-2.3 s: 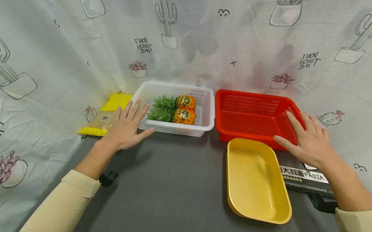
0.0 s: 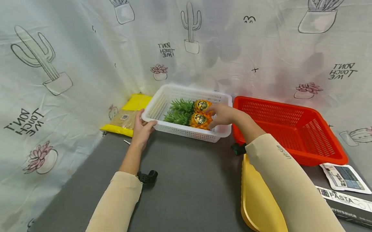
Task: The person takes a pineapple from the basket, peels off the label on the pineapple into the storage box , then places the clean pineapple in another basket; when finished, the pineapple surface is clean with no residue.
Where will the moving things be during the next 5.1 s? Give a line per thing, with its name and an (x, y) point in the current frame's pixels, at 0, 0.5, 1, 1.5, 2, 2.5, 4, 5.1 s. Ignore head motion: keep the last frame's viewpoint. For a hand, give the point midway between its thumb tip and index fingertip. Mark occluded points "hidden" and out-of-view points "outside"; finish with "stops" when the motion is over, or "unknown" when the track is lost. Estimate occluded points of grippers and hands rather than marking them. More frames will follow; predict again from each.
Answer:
small pineapple: (194, 120) (193, 119) (192, 119) (193, 118) (197, 113) (202, 114) (200, 157) (201, 160)
round black and yellow label: (200, 119) (200, 118) (198, 119) (200, 115) (207, 109) (211, 107) (208, 151) (208, 152)
left hand: (146, 115) (147, 115) (147, 115) (147, 116) (147, 116) (147, 116) (145, 118) (197, 151)
right hand: (204, 121) (197, 119) (196, 121) (197, 119) (201, 112) (205, 111) (202, 155) (204, 156)

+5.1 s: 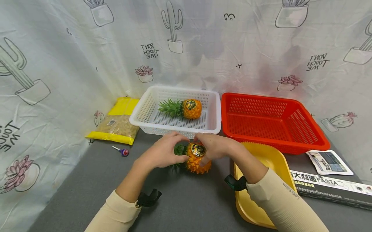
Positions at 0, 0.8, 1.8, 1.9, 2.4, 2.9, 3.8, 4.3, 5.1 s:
round black and yellow label: (198, 150) (197, 153) (198, 151) (200, 151) (214, 153) (236, 158) (247, 171) stops
right hand: (194, 155) (193, 150) (197, 146) (198, 145) (212, 147) (234, 152) (244, 166) (243, 166) (243, 163)

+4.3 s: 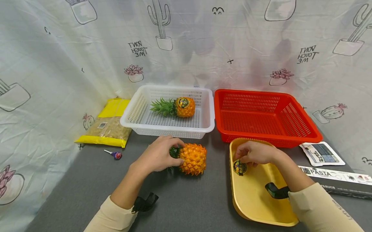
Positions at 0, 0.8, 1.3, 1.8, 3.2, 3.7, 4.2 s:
small pineapple: (186, 158) (186, 159) (186, 158) (186, 159) (186, 161) (198, 168) (219, 162)
left hand: (182, 155) (182, 156) (182, 156) (182, 156) (181, 151) (164, 133) (151, 129)
right hand: (237, 163) (237, 160) (222, 153) (196, 150) (192, 161) (206, 167) (228, 164)

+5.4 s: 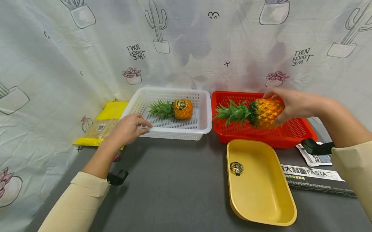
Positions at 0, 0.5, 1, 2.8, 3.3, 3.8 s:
small pineapple: (260, 113) (259, 108) (252, 111) (254, 114) stops
right hand: (268, 111) (269, 107) (262, 109) (265, 108) (253, 98) (233, 96)

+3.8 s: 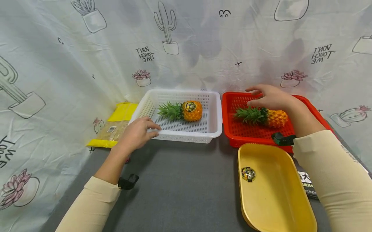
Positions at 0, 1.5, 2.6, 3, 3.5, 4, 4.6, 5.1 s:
small pineapple: (185, 111) (185, 111) (183, 111) (184, 109) (185, 109) (186, 106) (187, 98) (192, 96)
round black and yellow label: (191, 106) (191, 106) (190, 104) (191, 102) (192, 102) (193, 98) (195, 90) (201, 86)
right hand: (245, 97) (197, 101) (191, 108) (191, 107) (191, 106) (192, 103) (193, 94) (199, 92)

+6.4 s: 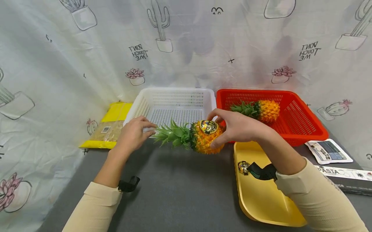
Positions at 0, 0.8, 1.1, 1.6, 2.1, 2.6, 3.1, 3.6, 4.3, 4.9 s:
small pineapple: (198, 137) (190, 154) (190, 158) stops
round black and yellow label: (209, 127) (198, 145) (197, 148) (198, 149) (197, 149) (197, 152) (197, 152) (195, 151) (209, 151) (227, 156)
left hand: (152, 131) (152, 131) (153, 131) (182, 146) (191, 156) stops
right hand: (208, 133) (198, 152) (197, 156) (198, 156) (197, 157) (200, 149) (199, 150) (197, 146) (211, 146) (229, 151)

